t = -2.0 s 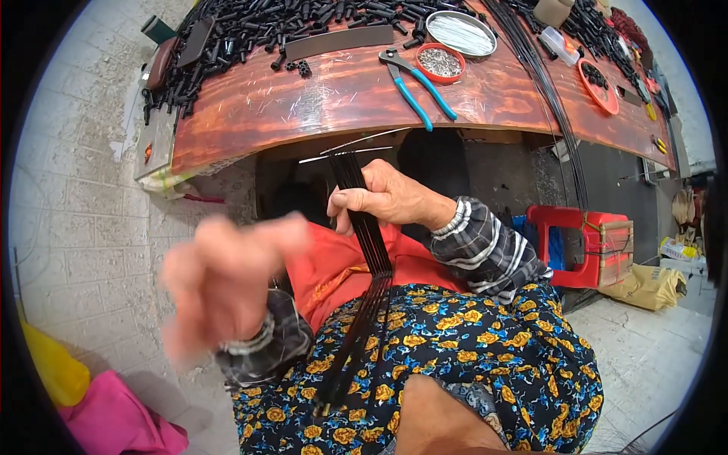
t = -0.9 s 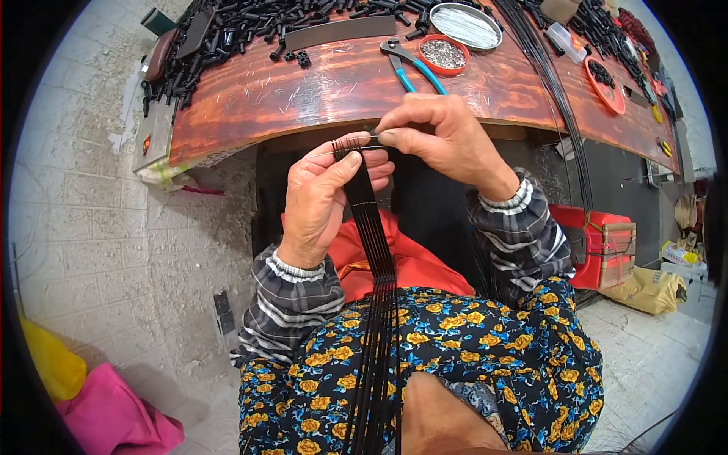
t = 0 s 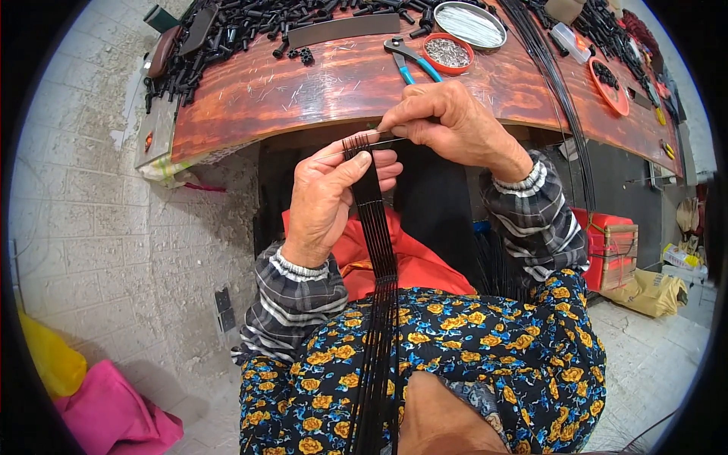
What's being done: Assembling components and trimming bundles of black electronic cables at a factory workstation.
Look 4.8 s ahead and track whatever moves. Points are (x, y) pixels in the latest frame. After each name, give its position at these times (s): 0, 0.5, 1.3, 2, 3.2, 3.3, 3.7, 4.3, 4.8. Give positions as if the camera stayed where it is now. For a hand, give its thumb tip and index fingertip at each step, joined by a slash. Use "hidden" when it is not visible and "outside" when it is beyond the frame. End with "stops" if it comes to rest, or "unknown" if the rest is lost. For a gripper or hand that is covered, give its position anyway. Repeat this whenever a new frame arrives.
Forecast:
bundle of thin black ribs: (383, 262) (383, 260) (383, 261) (380, 263) (379, 257) (380, 260) (379, 261) (380, 241) (380, 239)
left hand: (364, 152)/(376, 137) (366, 150)/(378, 135) (367, 148)/(379, 136) (350, 155)/(360, 140) (331, 161)/(334, 155) (334, 164)/(338, 157) (248, 117)/(252, 106) (260, 19)/(265, 13) (216, 39)/(217, 34)
right hand: (397, 132)/(384, 127) (400, 126)/(386, 123) (385, 135)/(373, 113) (354, 201)/(376, 193) (341, 181)/(337, 195) (343, 182)/(337, 195) (353, 185)/(346, 194) (359, 171)/(352, 184) (358, 172)/(351, 182)

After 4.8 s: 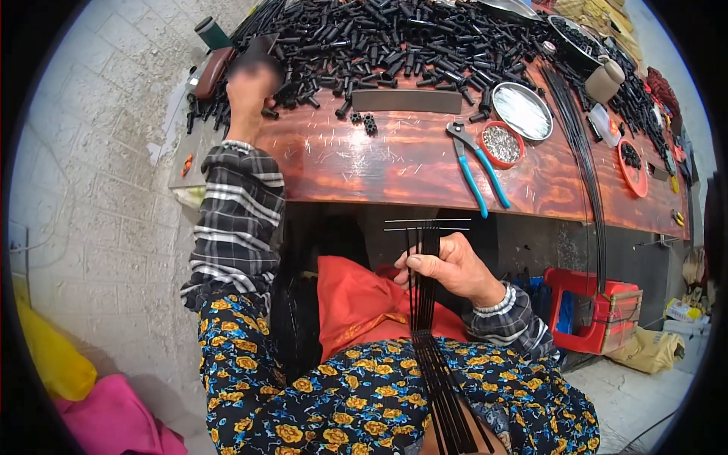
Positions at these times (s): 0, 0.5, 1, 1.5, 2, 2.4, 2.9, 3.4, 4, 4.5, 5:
long black plastic flanged sleeve: (265, 111) (305, 98) (351, 224) (353, 216) (351, 214) (353, 211) (353, 213) (354, 209) (359, 210) stops
short black plastic notched cap: hidden hidden (377, 204) (379, 203) (383, 200) (381, 199) (386, 198) (387, 196) (393, 199) (398, 197) (399, 196)
left hand: (273, 79)/(274, 74) (306, 103)/(306, 90) (366, 209)/(372, 188) (373, 203)/(374, 179) (374, 199)/(380, 181) (373, 201)/(378, 179) (378, 204)/(383, 178) (377, 203)/(383, 177) (385, 209)/(389, 181) stops

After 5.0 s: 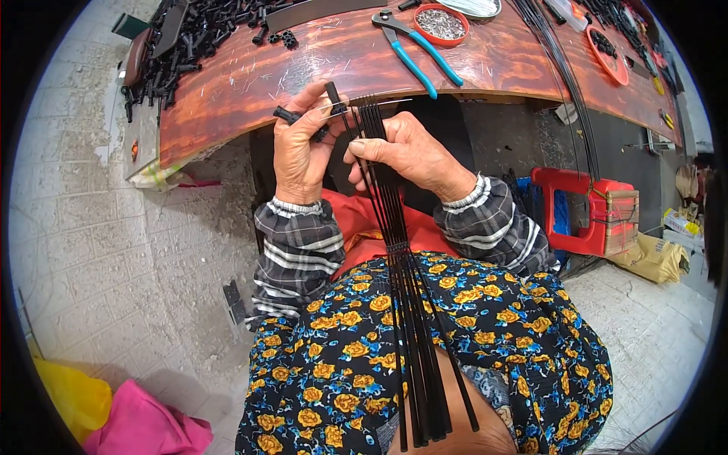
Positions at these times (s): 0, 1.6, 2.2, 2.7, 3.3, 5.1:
long black plastic flanged sleeve: (296, 121) (292, 136) (293, 143) (297, 145) (291, 146) (301, 149)
left hand: (321, 107)/(322, 83) (320, 109)/(319, 98) (324, 114)/(319, 101) (321, 117)/(321, 105) (316, 116)/(315, 100) (324, 129)/(318, 100)
right hand: (354, 147)/(350, 162) (347, 124)/(374, 146) (346, 134)/(356, 150) (348, 134)/(384, 152) (346, 137)/(374, 154) (354, 133)/(335, 115)

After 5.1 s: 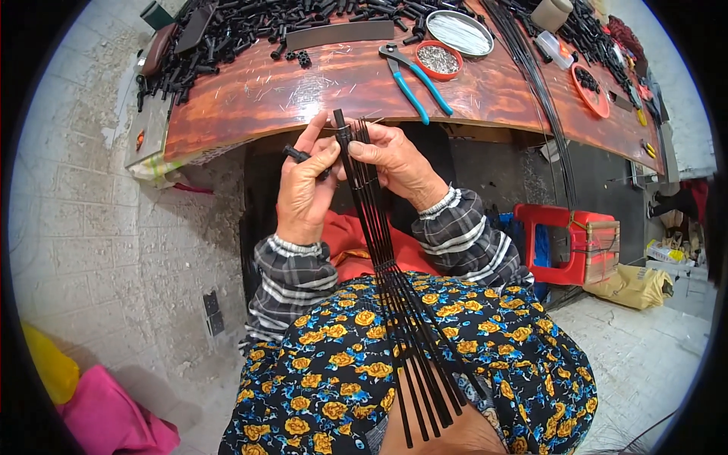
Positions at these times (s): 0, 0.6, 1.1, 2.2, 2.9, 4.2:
long black plastic flanged sleeve: (303, 159) (322, 92) (332, 95) (349, 106) (344, 102) (329, 107)
left hand: (327, 143)/(323, 117) (316, 77)/(330, 70) (333, 86)/(344, 74) (344, 121)/(351, 71) (349, 138)/(363, 92) (330, 152)/(322, 98)
right hand: (354, 148)/(337, 132) (358, 142)/(345, 142) (357, 140)/(347, 145) (364, 137)/(352, 142) (362, 139)/(347, 140) (348, 151)/(331, 147)

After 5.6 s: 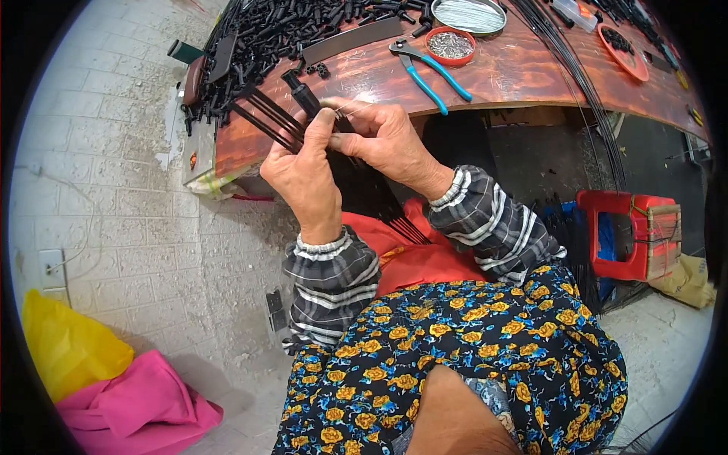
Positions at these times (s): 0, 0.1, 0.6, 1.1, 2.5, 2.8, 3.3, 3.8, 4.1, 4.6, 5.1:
bundle of thin black ribs: (353, 176) (356, 176) (354, 172) (353, 174) (334, 180) (334, 185) (327, 185) (328, 187) (327, 183) (321, 177) (317, 169)
long black plastic flanged sleeve: (304, 96) (304, 96) (303, 96) (300, 99) (282, 111) (279, 113) (274, 121) (270, 120) (273, 121) (275, 121) (281, 124)
left hand: (324, 112)/(318, 108) (320, 115)/(312, 108) (312, 119)/(310, 106) (311, 121)/(314, 110) (294, 125)/(296, 116) (294, 128)/(293, 118) (287, 138)/(291, 127) (280, 137)/(289, 127) (277, 138)/(291, 127) (276, 140)/(295, 129) (273, 144)/(289, 131)
right hand: (330, 140)/(325, 110) (333, 138)/(338, 123) (341, 138)/(365, 148) (331, 132)/(353, 150) (314, 151)/(333, 155) (315, 151)/(334, 156) (308, 155)/(325, 161) (307, 160)/(321, 161) (308, 154)/(325, 158) (306, 155)/(326, 159) (312, 154)/(321, 140)

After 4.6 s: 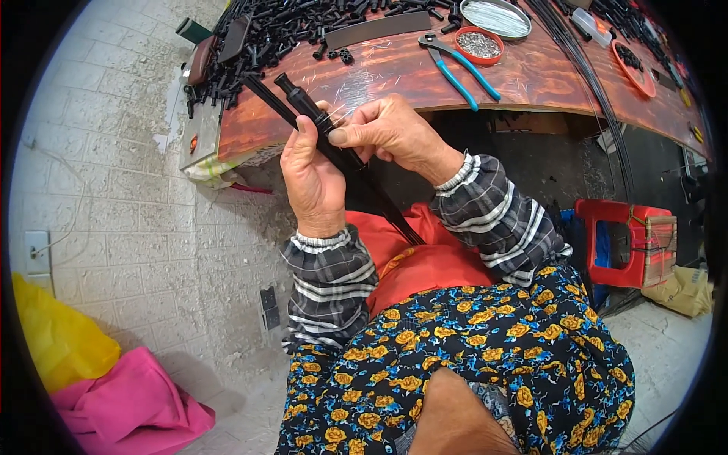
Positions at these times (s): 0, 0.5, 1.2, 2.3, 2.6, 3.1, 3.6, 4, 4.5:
bundle of thin black ribs: (345, 163) (341, 154) (354, 149) (341, 155) (341, 156) (350, 141) (350, 149) (339, 136) (340, 155)
blue-handled pliers: (456, 66) (456, 66) (456, 66) (456, 66) (456, 66) (456, 66) (450, 54) (430, 76) (426, 94)
long black plastic flanged sleeve: (299, 99) (305, 102) (323, 97) (308, 109) (307, 111) (309, 102) (314, 102) (304, 100) (309, 109)
left hand: (298, 119)/(319, 110) (295, 123)/(313, 110) (313, 119)/(351, 96) (302, 128)/(338, 99) (304, 128)/(329, 104) (306, 123)/(348, 125) (314, 121)/(339, 94) (310, 120)/(339, 97) (285, 124)/(352, 104)
right hand: (332, 137)/(351, 144) (337, 137)/(345, 124) (357, 141)/(352, 121) (350, 125)/(361, 144) (349, 131)/(355, 139) (353, 123)/(367, 119) (415, 99)/(433, 94) (438, 114)/(442, 90) (449, 111)/(446, 94)

